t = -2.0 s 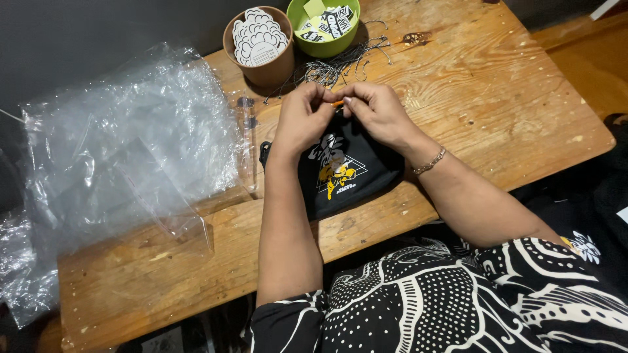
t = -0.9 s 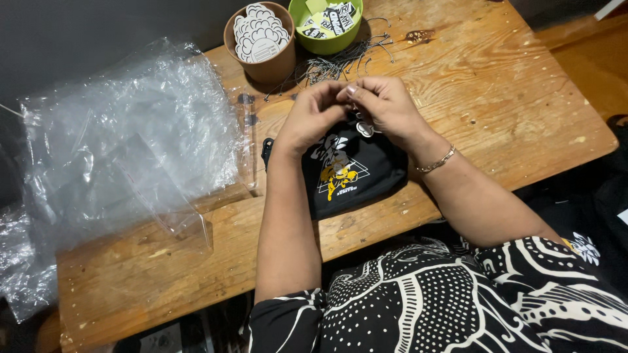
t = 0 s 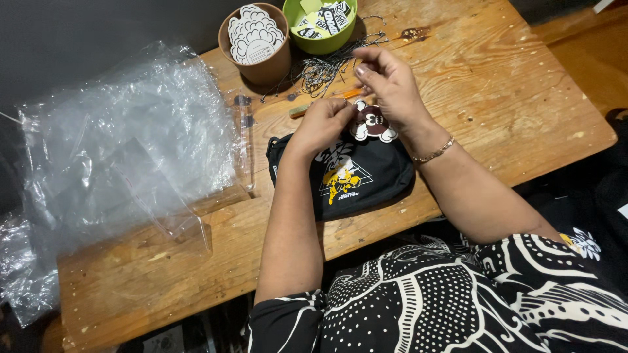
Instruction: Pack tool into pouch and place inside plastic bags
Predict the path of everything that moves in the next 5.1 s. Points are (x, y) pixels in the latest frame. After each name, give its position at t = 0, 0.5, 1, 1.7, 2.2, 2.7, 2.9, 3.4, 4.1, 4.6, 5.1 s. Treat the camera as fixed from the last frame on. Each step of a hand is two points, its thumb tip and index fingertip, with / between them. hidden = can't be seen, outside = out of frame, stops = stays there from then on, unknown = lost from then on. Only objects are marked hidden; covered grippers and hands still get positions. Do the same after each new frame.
brown skull-and-crossbones hang tag: (372, 122) (365, 129) (356, 146) (350, 141) (352, 133) (355, 133) stops
left hand: (356, 107)/(349, 126) (336, 95)/(345, 106) (336, 89)/(345, 99) (343, 89)/(347, 94) (342, 82)/(350, 92) (351, 81)/(353, 94) (352, 83)/(361, 89) (363, 91)/(362, 84) (349, 88)/(354, 90) (356, 92)/(353, 95) (361, 89)/(355, 89)
right hand: (358, 71)/(354, 54) (361, 124)/(363, 110) (360, 125)/(379, 120) (343, 110)/(344, 102) (354, 88)/(351, 87) (348, 112)/(343, 111) (355, 94)/(354, 104) (356, 97)/(358, 106) (353, 98)/(359, 114) (353, 90)/(358, 100) (358, 112)/(355, 115)

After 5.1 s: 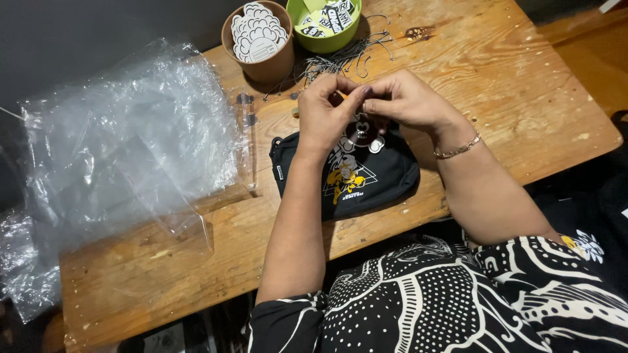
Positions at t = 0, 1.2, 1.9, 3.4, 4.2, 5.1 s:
left hand: (365, 87)/(359, 88) (363, 95)/(356, 101) (352, 93)/(358, 99) (348, 88)/(337, 70) (362, 98)/(365, 96) (367, 110)/(361, 112)
right hand: (362, 110)/(359, 114) (365, 104)/(364, 100) (357, 97)/(359, 94) (357, 90)/(357, 89) (363, 91)/(367, 94) (368, 98)/(370, 93)

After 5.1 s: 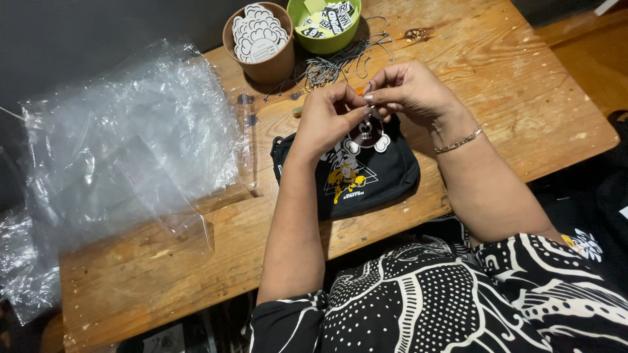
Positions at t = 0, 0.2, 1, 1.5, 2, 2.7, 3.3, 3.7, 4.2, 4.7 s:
black printed zipper pouch: (346, 174) (346, 174) (350, 175) (351, 177) (351, 178) (352, 177) (351, 176) (352, 177) (352, 176) (354, 151)
brown skull-and-crossbones hang tag: (366, 131) (366, 132) (371, 139) (377, 140) (383, 137) (385, 132) (381, 138) (386, 157) (387, 157) (394, 124)
left hand: (368, 110)/(362, 112) (361, 113)/(367, 94) (353, 102)/(360, 101) (351, 97)/(353, 102) (351, 97)/(357, 102) (336, 89)/(342, 96) (353, 132)/(343, 120) (347, 140)/(345, 138) (345, 135)/(345, 131) (337, 112)/(337, 100)
right hand: (368, 99)/(370, 93) (365, 105)/(366, 96) (366, 101)/(358, 99) (366, 98)/(355, 97) (364, 93)/(356, 94) (370, 144)/(371, 138) (375, 133)/(375, 119) (379, 153)/(396, 137) (380, 144)/(381, 117) (373, 110)/(374, 87)

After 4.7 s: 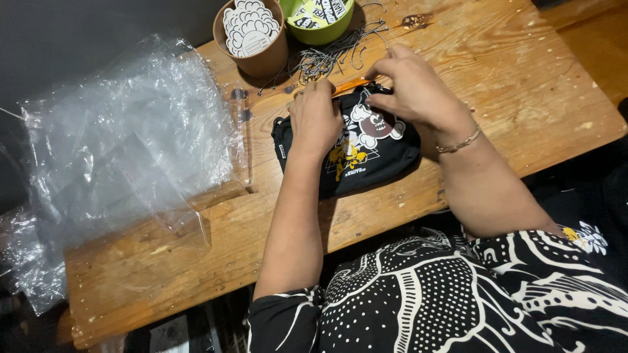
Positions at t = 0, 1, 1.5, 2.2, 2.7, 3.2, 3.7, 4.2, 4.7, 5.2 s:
black printed zipper pouch: (348, 145) (353, 151) (352, 155) (350, 160) (352, 160) (354, 155) (354, 145) (359, 155) (366, 146) (368, 143)
brown skull-and-crossbones hang tag: (376, 122) (368, 111) (368, 111) (368, 111) (368, 111) (368, 111) (368, 111) (368, 111) (385, 103) (390, 101)
left hand: (330, 106)/(330, 93) (318, 117)/(303, 125) (320, 119)/(310, 129) (321, 127)/(307, 129) (329, 129)/(312, 125) (323, 116)/(308, 119) (294, 105)/(307, 112) (325, 134)/(326, 120) (283, 101)/(285, 124) (287, 104)/(309, 133)
right hand: (367, 102)/(368, 78) (326, 141)/(333, 137) (328, 131)/(339, 130) (322, 120)/(324, 113) (337, 120)/(328, 112) (333, 120)/(339, 117) (339, 119)/(338, 119) (334, 121)/(334, 111) (359, 107)/(368, 103) (361, 104)/(370, 98)

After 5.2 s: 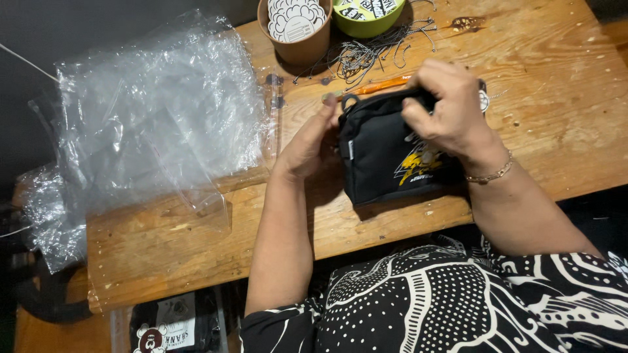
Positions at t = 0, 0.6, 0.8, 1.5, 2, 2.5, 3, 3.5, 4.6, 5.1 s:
black printed zipper pouch: (409, 145) (408, 167) (405, 166) (397, 166) (397, 165) (397, 169) (398, 166) (389, 161) (377, 154) (378, 147)
brown skull-and-crossbones hang tag: (480, 106) (465, 156) (462, 156) (457, 157) (459, 158) (456, 162) (448, 159) (430, 159) (419, 122) (419, 122)
left hand: (331, 95)/(349, 127) (372, 159)/(371, 139) (370, 150)/(367, 130) (360, 142)/(354, 122) (358, 139)/(349, 122) (361, 139)/(352, 124) (363, 133)/(354, 121) (355, 133)/(333, 110) (377, 135)/(367, 106) (393, 144)/(379, 113)
right hand: (408, 103)/(417, 98) (397, 143)/(397, 127) (392, 140)/(395, 125) (382, 157)/(374, 125) (386, 156)/(378, 138) (383, 167)/(380, 150) (376, 149)/(390, 134) (363, 134)/(366, 116) (386, 160)/(389, 127) (392, 155)/(388, 119)

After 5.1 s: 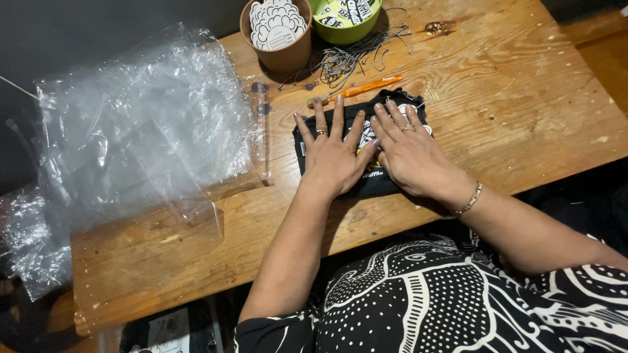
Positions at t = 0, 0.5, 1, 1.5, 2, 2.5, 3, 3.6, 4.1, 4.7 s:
black sticker with white lettering: hidden hidden (353, 10) (353, 10) (353, 10) (348, 1) outside outside (336, 33) (353, 111)
left hand: (378, 142)/(362, 114) (370, 138)/(356, 110) (367, 138)/(353, 111) (366, 138)/(351, 111) (364, 135)/(349, 107) (365, 136)/(350, 108) (365, 135)/(349, 107) (364, 134)/(349, 106) (364, 134)/(349, 107) (320, 117)/(334, 109)
right hand: (377, 154)/(371, 120) (372, 146)/(367, 114) (375, 145)/(366, 116) (378, 139)/(363, 114) outside/(372, 4) (356, 24)/(362, 17) outside (348, 1)/(344, 0) (350, 39)/(347, 38) (369, 114)/(362, 108)

